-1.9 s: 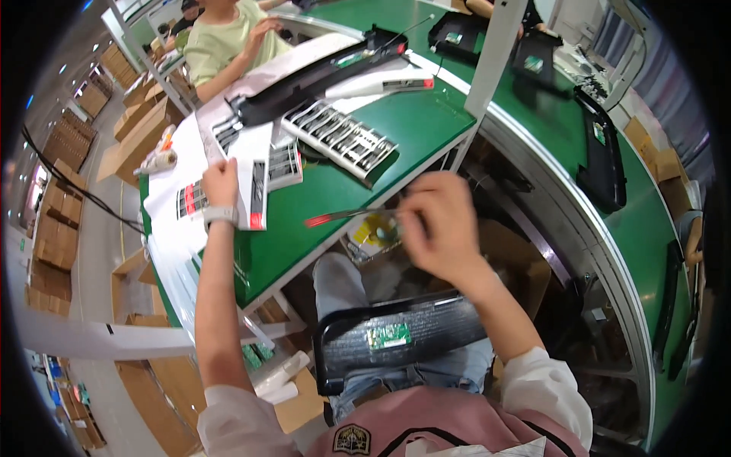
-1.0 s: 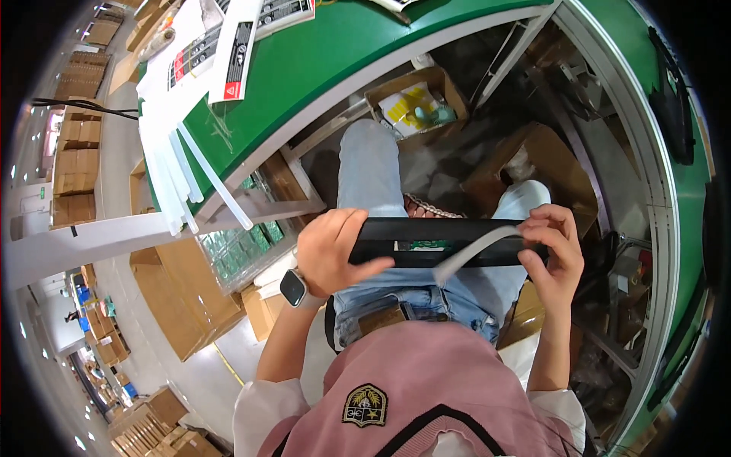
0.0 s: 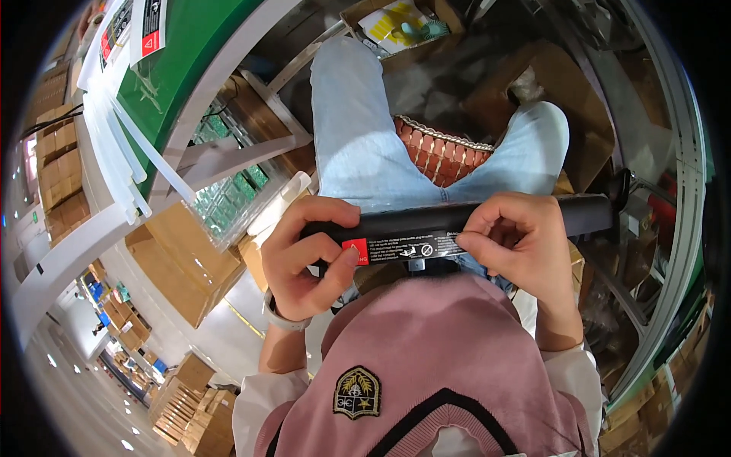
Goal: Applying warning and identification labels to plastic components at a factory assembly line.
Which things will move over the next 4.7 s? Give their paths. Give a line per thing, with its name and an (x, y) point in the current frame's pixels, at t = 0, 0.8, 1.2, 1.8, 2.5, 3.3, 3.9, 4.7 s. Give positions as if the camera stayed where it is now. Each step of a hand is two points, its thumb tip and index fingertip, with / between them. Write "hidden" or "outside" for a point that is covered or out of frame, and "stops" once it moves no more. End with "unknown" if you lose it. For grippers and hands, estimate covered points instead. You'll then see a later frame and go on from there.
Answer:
black plastic panel with circuit board: (451, 226) (445, 218) (450, 207) (470, 193) (605, 298) hidden hidden hidden
red and black warning label: (404, 248) (401, 246) (397, 247) (397, 249) (402, 233) hidden hidden hidden
left hand: (351, 252)/(333, 260) (349, 250)/(326, 262) (349, 252)/(308, 263) (341, 253)/(301, 266) (333, 235)/(297, 243) (366, 148)/(361, 140) (387, 135)/(382, 128) (166, 65)/(140, 58)
right hand: (467, 237)/(476, 237) (462, 240)/(473, 236) (462, 239)/(472, 237) (479, 218)/(503, 199) (568, 227)/(567, 200) unknown

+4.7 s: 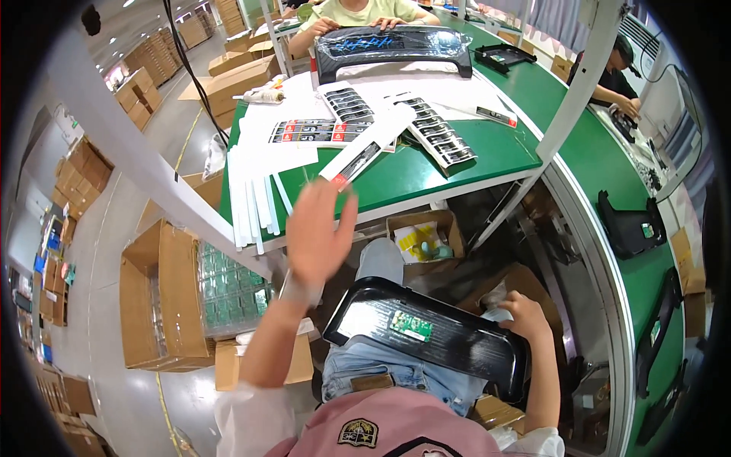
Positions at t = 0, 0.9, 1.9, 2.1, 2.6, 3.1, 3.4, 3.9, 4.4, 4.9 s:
black plastic panel with circuit board: (432, 336) (433, 304) (436, 333) (429, 335) (440, 338) (425, 349) (425, 354) (419, 357) (415, 359) (421, 361)
red and black warning label: (356, 166) (407, 252) (466, 255) (469, 287) (485, 293) (406, 335) (405, 340) (400, 343) (395, 345) (395, 348)
white label backing strip: (368, 146) (414, 215) (286, 187) stops
left hand: (346, 203)/(336, 187) (425, 216)/(426, 198) (312, 126)/(281, 104) (399, 264)/(401, 233) (379, 321)/(381, 307) (371, 337)/(370, 334) (373, 338)/(361, 342) (368, 340)/(354, 342) (363, 342)/(339, 344) (363, 340)/(336, 343)
right hand: (501, 321)/(499, 306) (434, 231)/(446, 219) (468, 309)/(479, 277) (476, 325)/(480, 292) (489, 354)/(504, 325) (441, 351)/(444, 350) (435, 354)/(438, 355) (428, 357)/(435, 356) stops

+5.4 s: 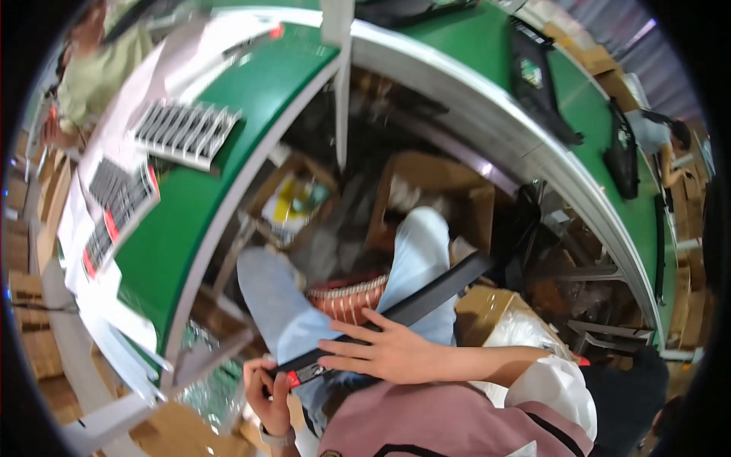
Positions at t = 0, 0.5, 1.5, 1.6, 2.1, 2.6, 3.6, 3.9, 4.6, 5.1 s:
black plastic panel with circuit board: (394, 318) (367, 304) (510, 51) stops
black plastic panel with circuit board: (537, 80) (544, 62) (654, 192) (630, 194) (454, 267) (370, 311) (349, 307) stops
red and black warning label: (311, 371) (275, 343) hidden hidden hidden hidden hidden hidden hidden hidden
red and black warning label: hidden hidden hidden hidden hidden (115, 236) (149, 198) (153, 199) (148, 202) (211, 311)
left hand: (284, 374)/(276, 387) (259, 362)/(255, 350) (516, 37)/(502, 41) (558, 72)/(534, 78) (359, 264)/(410, 206) (337, 285)/(348, 264) (148, 209)/(141, 181) (150, 203)/(149, 184) (142, 197)/(146, 189) (117, 187)/(129, 197)
right hand: (367, 369)/(331, 355) (523, 105)/(537, 102) (604, 283)/(623, 286) (577, 287)/(592, 292) (428, 366)/(434, 355) (209, 241)/(196, 229) (165, 192)/(156, 179) (167, 188)/(160, 180) (157, 192)/(157, 187) (260, 292)/(251, 279)

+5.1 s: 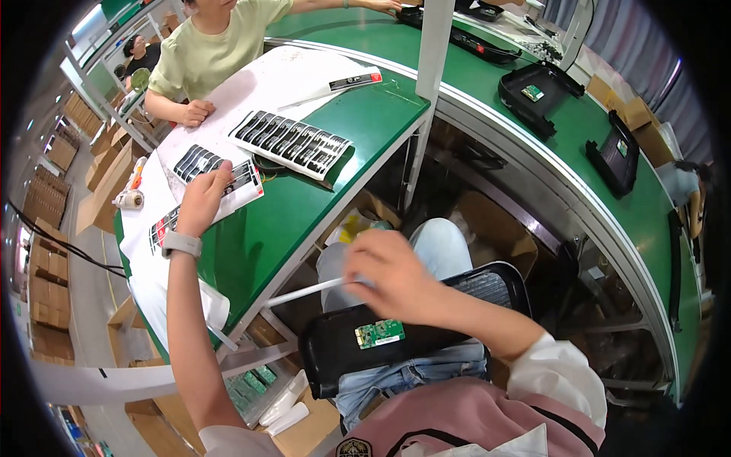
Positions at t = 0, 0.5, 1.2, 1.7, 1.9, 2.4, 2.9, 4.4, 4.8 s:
black plastic panel with circuit board: (411, 331) (421, 330) (399, 326) (401, 328) (399, 328) (401, 327) (400, 336) (411, 320) (406, 299)
black plastic panel with circuit board: (616, 154) (616, 154) (616, 154) (616, 154) (616, 154) (616, 154) (616, 154) (616, 154) (569, 112)
red and black warning label: (308, 290) (447, 262) (367, 347) (357, 349) (355, 344) (354, 346) (350, 353) (344, 348) (322, 320)
left hand: (232, 164)/(234, 178) (341, 323)/(337, 313) (321, 373)/(328, 349) (337, 355)/(323, 336) (337, 352)/(323, 333) (331, 350)/(324, 355) (325, 353)/(319, 362) (313, 351)/(297, 344) (300, 343)/(299, 321)
right hand: (355, 285)/(355, 269) (459, 286)/(457, 262) (420, 328)/(426, 324) (398, 341)/(404, 332) (397, 344)/(403, 335) (394, 333)/(402, 328) (387, 340)/(395, 335) (435, 328)/(419, 306) (553, 136)/(565, 120)

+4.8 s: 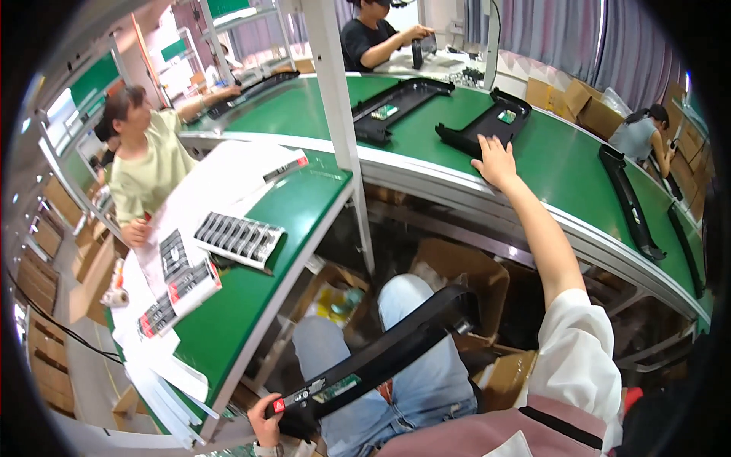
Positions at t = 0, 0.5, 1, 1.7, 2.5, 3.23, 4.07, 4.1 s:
black plastic panel with circuit board: (377, 360) (380, 216) (470, 134) stops
black plastic panel with circuit board: (491, 126) (589, 98) (637, 173) (381, 361) (360, 368) stops
sheet of red and black warning labels: (179, 298) (179, 298) (179, 298) (179, 298) (168, 311) stops
left hand: (282, 418)/(277, 399) (310, 300)/(309, 289) (481, 118)/(474, 132) (383, 381)/(389, 373) (201, 297)/(193, 283) (210, 281)/(205, 268) (200, 284)/(200, 272) (199, 284)/(200, 272)
right hand: (472, 160)/(478, 138) (599, 96)/(606, 106) (610, 257)/(628, 269) (504, 313)/(497, 308) (213, 277)/(212, 268) (215, 274)/(214, 265) (209, 283)/(209, 274) (209, 284)/(210, 275)

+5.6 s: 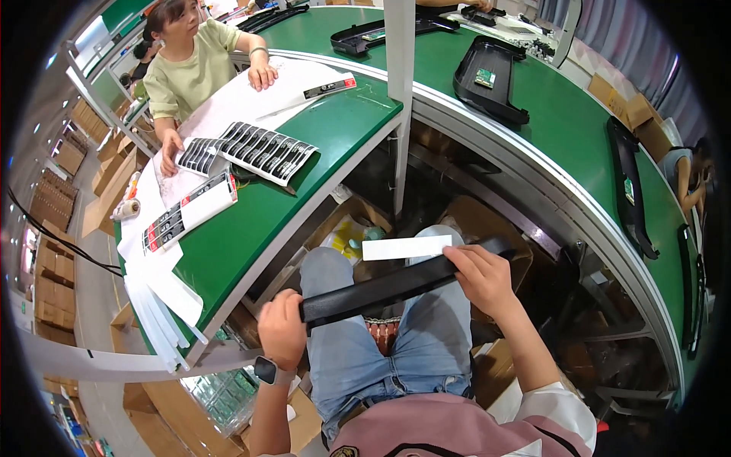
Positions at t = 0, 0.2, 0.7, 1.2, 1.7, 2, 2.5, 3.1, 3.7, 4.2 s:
black plastic panel with circuit board: (394, 286) (381, 295) (351, 318) (350, 317) (348, 323) (348, 324) (353, 324) (353, 320) (376, 312) (389, 224)
black plastic panel with circuit board: (628, 189) (628, 189) (628, 189) (628, 189) (628, 189) (628, 189) (628, 189) (628, 189) (628, 189) (588, 137)
red and black warning label: (407, 247) (415, 256) (315, 334) (316, 332) (316, 337) (316, 338) (315, 339) (313, 339) (313, 340) hidden
left hand: (298, 312)/(295, 294) (326, 337)/(306, 306) (263, 331)/(288, 322) (284, 334)/(286, 340) (292, 334)/(284, 341) (294, 336)/(283, 343) (292, 338)/(272, 351) (289, 336)/(270, 349) (292, 348)/(285, 326) (277, 323)/(288, 305)
right hand: (456, 267)/(448, 247) (446, 289)/(441, 254) (353, 324)/(356, 320) (349, 319)/(355, 316) (347, 325)/(354, 320) (348, 325)/(354, 321) (346, 325)/(353, 324) (357, 319)/(372, 308) (454, 286)/(447, 256) (589, 174)/(602, 176)

